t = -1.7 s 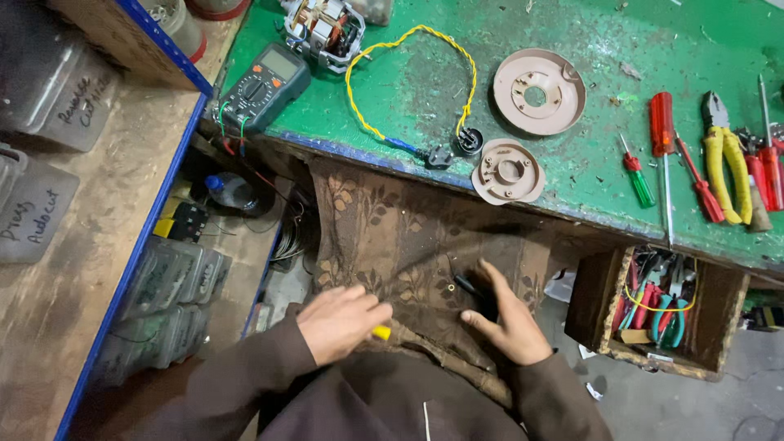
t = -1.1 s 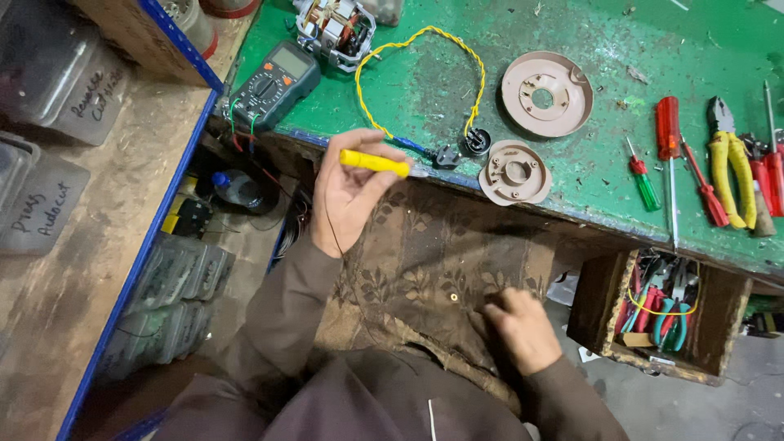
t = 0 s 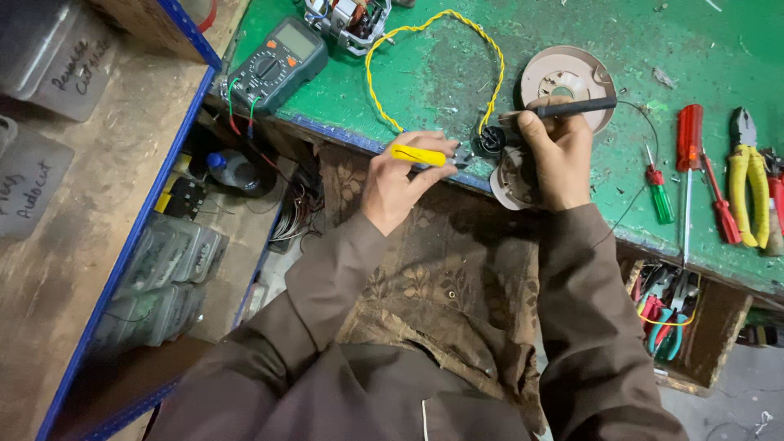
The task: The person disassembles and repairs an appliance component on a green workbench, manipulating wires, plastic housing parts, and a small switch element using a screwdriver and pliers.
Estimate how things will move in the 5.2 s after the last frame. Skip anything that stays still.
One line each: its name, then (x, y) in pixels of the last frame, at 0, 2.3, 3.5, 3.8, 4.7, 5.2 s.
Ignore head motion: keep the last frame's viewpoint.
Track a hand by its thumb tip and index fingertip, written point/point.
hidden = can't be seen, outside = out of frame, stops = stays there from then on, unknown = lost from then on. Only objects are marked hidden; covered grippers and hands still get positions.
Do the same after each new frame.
yellow tester screwdriver: (423, 156) (424, 152) (422, 153) (421, 151) (433, 130) (434, 129)
black test probe with lead: (571, 108) hidden (552, 99) (550, 100) (557, 114) (760, 152)
left hand: (455, 166)/(452, 152) (451, 157)/(445, 146) (450, 161)/(442, 147) (450, 160)/(443, 147) (459, 150)/(454, 139) (459, 147)/(451, 139)
right hand: (525, 112)/(534, 106) (740, 126)/(730, 105) (514, 113)/(514, 112) (511, 111)/(512, 111) (526, 115)/(524, 108) (727, 125)/(735, 119)

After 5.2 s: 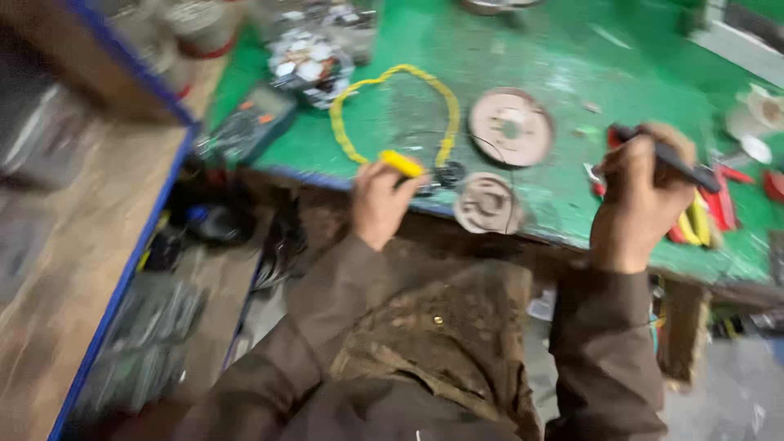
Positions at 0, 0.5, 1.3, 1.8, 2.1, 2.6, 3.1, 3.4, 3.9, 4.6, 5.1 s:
yellow tester screwdriver: (403, 164) (411, 153) (410, 155) (412, 154) (411, 154) (385, 167) (399, 177) (398, 177) (399, 175) (393, 176) (384, 152)
black test probe with lead: (668, 159) (496, 164) (482, 156) (483, 159) (483, 159) (518, 161) (507, 140) (497, 139) (498, 140) (498, 141) (508, 142)
left hand: (427, 178)/(419, 171) (423, 177)/(412, 172) (420, 176)/(415, 167) (419, 178)/(414, 166) (420, 178)/(416, 166) (415, 187)/(412, 179) (421, 189)/(414, 186) (421, 188)/(415, 183) (419, 188)/(414, 183) (420, 188)/(415, 183) (421, 170)/(416, 167)
right hand: (639, 140)/(644, 135) (462, 166)/(465, 159) (448, 163)/(452, 156) (448, 163)/(450, 160) (450, 164)/(453, 160) (489, 159)/(487, 155) (463, 151)/(468, 147) (453, 151)/(461, 147) (452, 153)/(458, 150) (458, 152)/(466, 150) (470, 149)/(473, 147)

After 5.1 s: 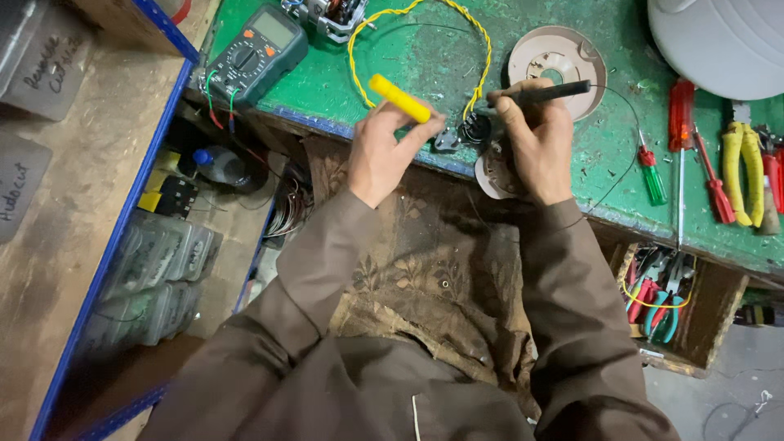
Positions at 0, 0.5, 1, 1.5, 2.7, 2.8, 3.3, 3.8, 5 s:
yellow tester screwdriver: (403, 99) (431, 106) (435, 107) (413, 112) (633, 48) stops
black test probe with lead: (548, 93) (539, 107) (529, 107) (551, 109) outside stops
yellow twisted cord with round black connector: (419, 2) (419, 2) (419, 2) (419, 2) (419, 2) (419, 2) outside (423, 18) (448, 11)
black plug with blue taped lead: (447, 140) (447, 140) (447, 140) (447, 140) (447, 140) (447, 140) (443, 141) (424, 173) (456, 119)
left hand: (441, 122)/(435, 118) (448, 127)/(443, 119) (447, 129)/(442, 119) (440, 123)/(441, 112) (373, 141)/(386, 122) (366, 125)/(387, 105) (370, 118)/(385, 116) (365, 142)/(376, 141) (395, 143)/(389, 141)
right hand: (502, 99)/(505, 97) (484, 114)/(491, 107) (473, 115)/(480, 110) (497, 111)/(497, 97) (694, 26)/outside (644, 60)/(656, 32) (465, 145)/(480, 100) (480, 149)/(512, 90) (505, 141)/(526, 98)

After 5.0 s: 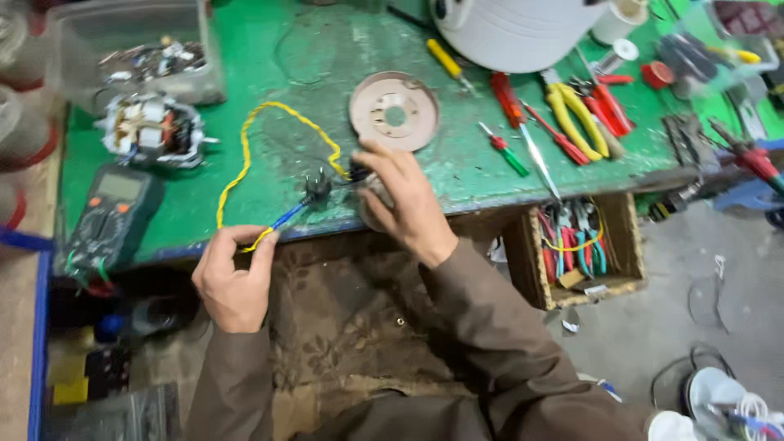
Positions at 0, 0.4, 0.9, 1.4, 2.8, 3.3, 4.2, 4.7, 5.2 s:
yellow twisted cord with round black connector: (263, 105) (272, 105) (270, 107) (270, 108) (230, 121) (221, 118) (209, 122) stops
black plug with blue taped lead: (316, 187) (342, 188) (346, 182) (348, 179) (325, 178) (323, 176) (315, 177) stops
red-handled cutting pliers: (600, 110) (600, 110) (600, 110) (600, 110) (636, 99) (392, 277) (327, 259) (310, 253) (318, 248)
left hand: (271, 233)/(263, 235) (297, 235)/(293, 234) (294, 232)/(292, 229) (300, 231)/(296, 231) (287, 224)/(276, 222) (290, 219)/(287, 218) (283, 218)/(286, 211) (288, 221)/(291, 213) (286, 226)/(290, 220)
right hand: (360, 191)/(353, 153) (410, 240)/(420, 200) (478, 165)/(483, 147) (634, 106)/(649, 99) (642, 92)/(632, 70) (386, 292)/(379, 252) (321, 259)/(312, 241) (296, 263)/(290, 252) (300, 249)/(305, 243)

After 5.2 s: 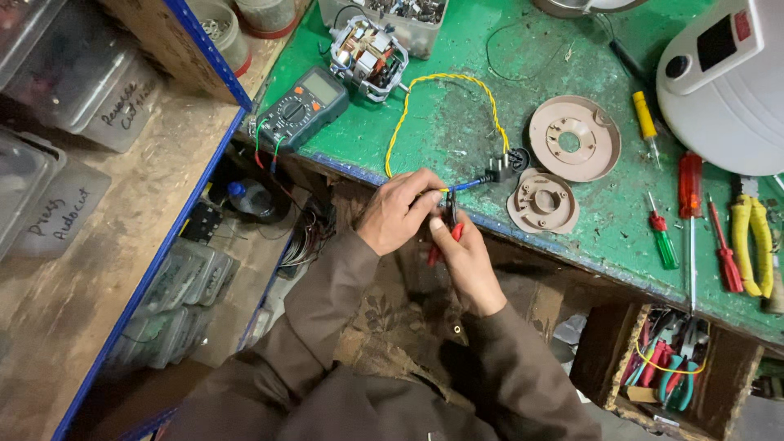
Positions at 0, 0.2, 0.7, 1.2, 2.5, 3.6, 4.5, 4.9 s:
yellow twisted cord with round black connector: (425, 77) (424, 77) (422, 82) (418, 82) (424, 81) (434, 79) (421, 96) (425, 98)
black plug with blue taped lead: (497, 172) (467, 153) (457, 158) (452, 148) stops
red-handled cutting pliers: (448, 227) (459, 220) (454, 228) (493, 215) (466, 180) (459, 198) (514, 220) (481, 223)
left hand: (438, 194)/(443, 191) (437, 192)/(444, 187) (439, 195)/(448, 192) (437, 191)/(449, 187) (434, 192)/(435, 183) (424, 150)/(417, 150) (439, 160)/(441, 157) (444, 171)/(460, 168)
right hand: (431, 220)/(431, 217) (442, 216)/(440, 226) (435, 225)/(430, 224) (466, 214)/(471, 186) (438, 183)/(448, 165) (433, 192)/(451, 173) (495, 210)/(505, 172) (470, 225)/(475, 185)

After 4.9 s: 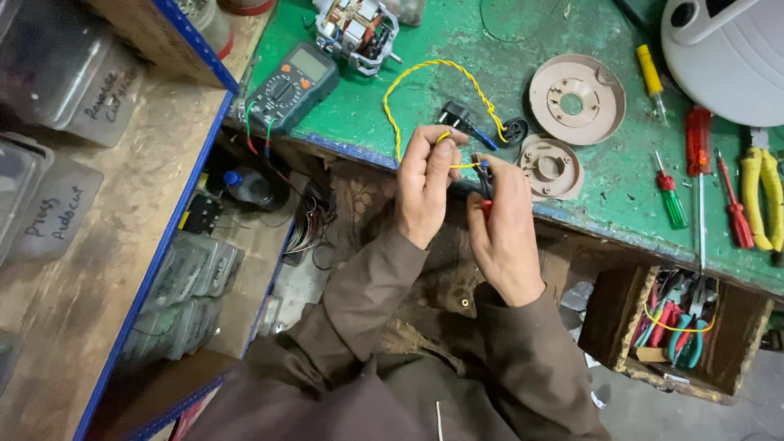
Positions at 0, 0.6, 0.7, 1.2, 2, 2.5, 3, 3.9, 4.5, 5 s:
yellow twisted cord with round black connector: (421, 65) (419, 68) (421, 72) (423, 68) (418, 68) (425, 90) (412, 79) (415, 81) (419, 72) (452, 31)
red-handled cutting pliers: (486, 194) (491, 197) (491, 200) (490, 196) (485, 194) (565, 169) (500, 196) (474, 195) (539, 173) (486, 119)
left hand: (446, 141)/(462, 137) (478, 175)/(476, 166) (479, 179)/(476, 174) (477, 177)/(473, 176) (477, 174)/(474, 170) (460, 162)/(460, 158) (454, 154)/(461, 147) (463, 175)/(466, 169) (407, 139)/(416, 131) (451, 149)/(434, 154)
right hand: (476, 196)/(478, 154) (487, 211)/(484, 183) (487, 214)/(483, 184) (486, 215)/(482, 178) (482, 212)/(480, 186) (519, 179)/(542, 151) (491, 214)/(489, 160) (471, 217)/(469, 188) (503, 183)/(525, 156) (479, 144)/(489, 117)

